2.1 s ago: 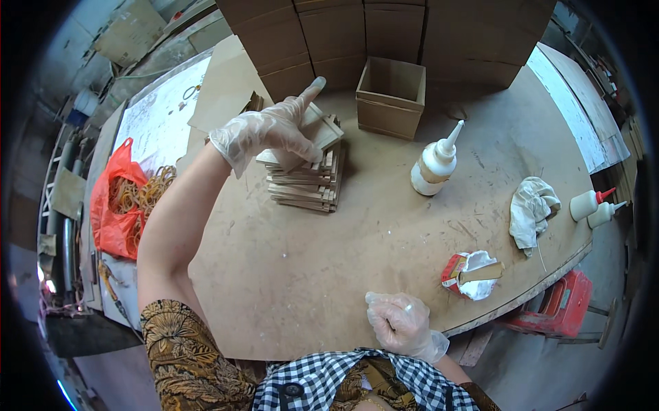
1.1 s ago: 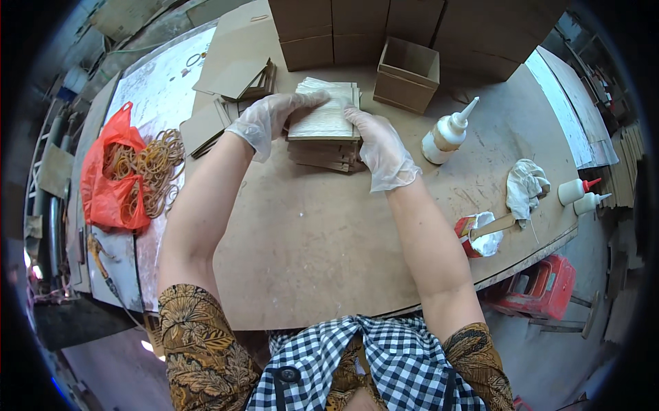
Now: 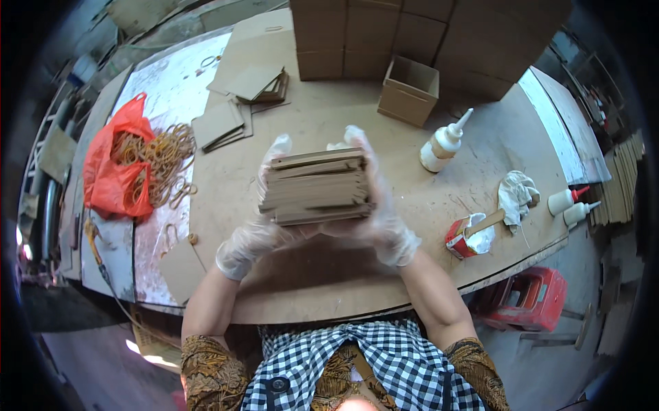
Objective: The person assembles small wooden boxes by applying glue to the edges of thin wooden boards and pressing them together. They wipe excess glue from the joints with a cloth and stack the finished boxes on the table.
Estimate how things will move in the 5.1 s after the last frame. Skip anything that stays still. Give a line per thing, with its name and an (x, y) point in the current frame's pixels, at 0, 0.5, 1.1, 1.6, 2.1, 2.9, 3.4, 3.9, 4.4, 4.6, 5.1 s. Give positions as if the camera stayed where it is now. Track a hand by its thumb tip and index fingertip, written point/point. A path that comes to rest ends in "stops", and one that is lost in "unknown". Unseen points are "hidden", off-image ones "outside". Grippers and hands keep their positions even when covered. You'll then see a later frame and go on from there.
stack of thin wooden boards: (316, 187) (324, 211) (329, 209) (328, 207) (325, 206) (331, 209) (330, 213) (331, 221) stops
pale grooved wooden board: hidden hidden hidden hidden hidden hidden hidden hidden (320, 185) (320, 185) (273, 166)
left hand: (316, 223)/(284, 151) (294, 241)/(279, 165) (305, 207)/(282, 168) (281, 190)/(286, 161) (255, 192)/(278, 160) (279, 178)/(295, 170) (288, 188)/(288, 169) (291, 195)/(294, 165) (289, 202)/(292, 175) (288, 196)/(287, 176) (261, 198)/(251, 196)
right hand: (322, 234)/(355, 135) (334, 259)/(363, 155) (337, 257)/(351, 161) (340, 259)/(355, 158) (334, 257)/(355, 158) (339, 259)/(361, 162) (342, 268)/(352, 171) (343, 268)/(349, 189) stops

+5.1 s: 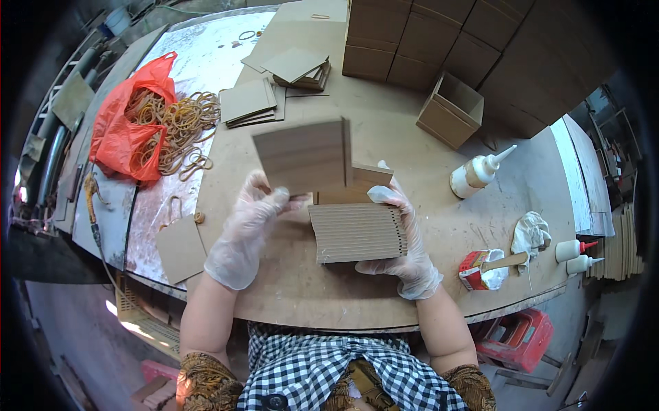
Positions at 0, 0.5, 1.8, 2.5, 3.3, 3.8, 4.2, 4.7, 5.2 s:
stack of thin wooden boards: (357, 232) (356, 233) (357, 232) (354, 231) (353, 231) (357, 220) (351, 218) (353, 225) (350, 233)
pale grooved wooden board: (371, 177) (349, 181) (339, 167) (342, 172) (345, 179) (374, 174) hidden hidden hidden
pale grooved wooden board: (304, 157) (329, 194) (348, 193) (340, 195) (337, 195) hidden hidden hidden hidden
left hand: (284, 189)/(273, 184) (306, 216)/(306, 185) (308, 165)/(313, 160) (372, 179)/(379, 158) (328, 170)/(330, 180) (367, 178)/(348, 188) (329, 151)/(341, 144) (312, 203)/(327, 162) (311, 211)/(298, 152)
right hand: (359, 280)/(379, 199) (358, 279)/(378, 201) (369, 274)/(382, 188) (354, 274)/(378, 197) (359, 275)/(377, 190) (355, 260)/(389, 178) (350, 270)/(394, 175) (348, 276)/(382, 174) (350, 294)/(394, 180)

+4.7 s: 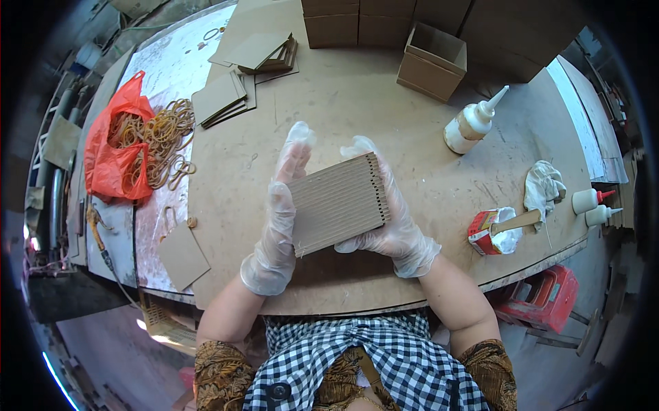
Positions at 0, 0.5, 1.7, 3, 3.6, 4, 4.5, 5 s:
stack of thin wooden boards: (336, 203) (329, 214) (328, 206) (340, 251) stops
large white glue bottle: (468, 127) (468, 127) (468, 127) (468, 127) (468, 127) (464, 120) (459, 121) (592, 297)
left hand: (276, 191)/(300, 142) (261, 202)/(262, 138) (297, 241)/(287, 153) (294, 276)/(263, 247) (321, 304)/(321, 204) (318, 297)/(309, 205) (330, 313)/(307, 210) (490, 303)/(520, 293)
right hand: (340, 259)/(363, 143) (346, 277)/(374, 147) (333, 255)/(348, 144) (452, 250)/(452, 238) (506, 149)/(448, 139) (487, 141)/(450, 100) (486, 125)/(458, 105) (589, 321)/(598, 271)

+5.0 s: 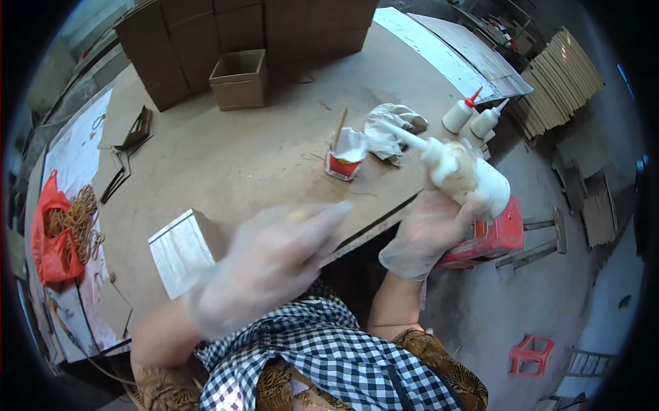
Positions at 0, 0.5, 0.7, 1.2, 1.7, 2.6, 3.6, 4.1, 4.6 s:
large white glue bottle: (465, 178) (472, 221) (459, 216) (449, 208) (458, 187) (484, 196) (161, 180) (174, 186) (148, 198)
white cloth rag: (392, 130) (405, 128) (406, 141) (400, 146) (400, 149) (407, 150) (180, 206) hidden hidden
left hand: (318, 242)/(342, 218) (416, 149)/(419, 143) (415, 175)/(420, 169) (398, 188)/(397, 185) (401, 199)/(401, 194) (386, 223)/(405, 208) (251, 295)/(248, 267) (248, 295)/(245, 270) (250, 295)/(243, 271)
right hand: (488, 203)/(474, 155) (491, 230)/(479, 218) (479, 222)/(467, 213) (468, 207)/(454, 199) (470, 180)/(460, 176) (503, 196)/(490, 184) (142, 191)/(183, 127) (164, 192)/(193, 134) (136, 205)/(171, 156)

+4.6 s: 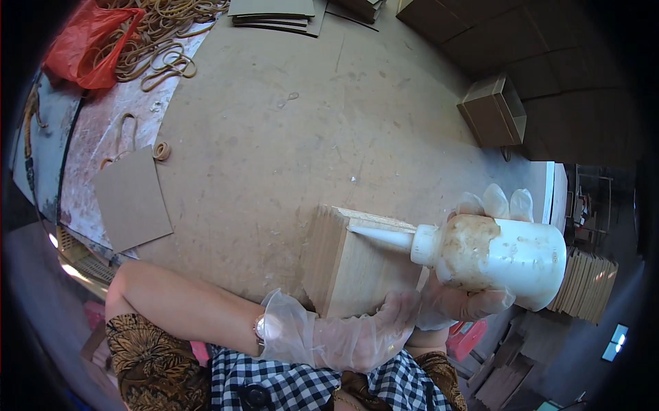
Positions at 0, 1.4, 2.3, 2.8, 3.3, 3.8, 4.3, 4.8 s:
large white glue bottle: (492, 257) (502, 253) (491, 241) (507, 246) (520, 248) (521, 244) (527, 240) (503, 228)
pale grooved wooden board: (374, 268) (374, 268) (374, 268) (374, 268) (374, 268) (374, 268) (383, 272) (248, 181)
left hand: (386, 335)/(406, 317) (381, 330)/(405, 308) (383, 337)/(400, 312) (383, 329)/(398, 313) (381, 328)/(394, 311) (377, 346)/(408, 321) (319, 331)/(410, 243) (229, 256)/(211, 108)
right hand: (506, 282)/(522, 225) (511, 295)/(524, 219) (505, 298)/(508, 189) (525, 296)/(528, 208) (533, 270)/(529, 210) (533, 264)/(534, 211) (548, 262)/(542, 208) (531, 256)/(516, 182)

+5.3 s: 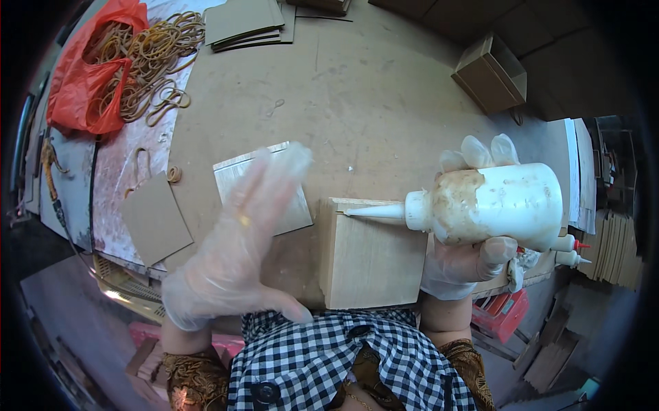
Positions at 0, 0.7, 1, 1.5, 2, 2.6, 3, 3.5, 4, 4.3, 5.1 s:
large white glue bottle: (489, 206) (490, 208) (503, 211) (506, 210) (528, 219) (550, 216) (504, 195) (484, 207) (478, 210) (485, 213) (515, 215)
pale grooved wooden board: (377, 256) (377, 256) (377, 256) (377, 256) (377, 256) (382, 261) (242, 194) (258, 190) stops
left hand: (308, 318)/(301, 166) (339, 326)/(343, 184) (342, 326)/(345, 183) (347, 321)/(365, 196) (348, 311)/(363, 197) (352, 322)/(359, 190) (255, 264)/(172, 157) (315, 307)/(264, 166) (345, 329)/(342, 187) (345, 315)/(344, 190) (346, 314)/(341, 191)
right hand: (512, 244)/(499, 141) (504, 240)/(502, 148) (520, 239)/(510, 159) (527, 269)/(540, 170) (537, 238)/(561, 196) (575, 249)/(565, 181) (543, 220)/(506, 146) (514, 247)/(496, 146) (496, 247)/(482, 148) (491, 239)/(484, 165) (540, 266)/(527, 167)

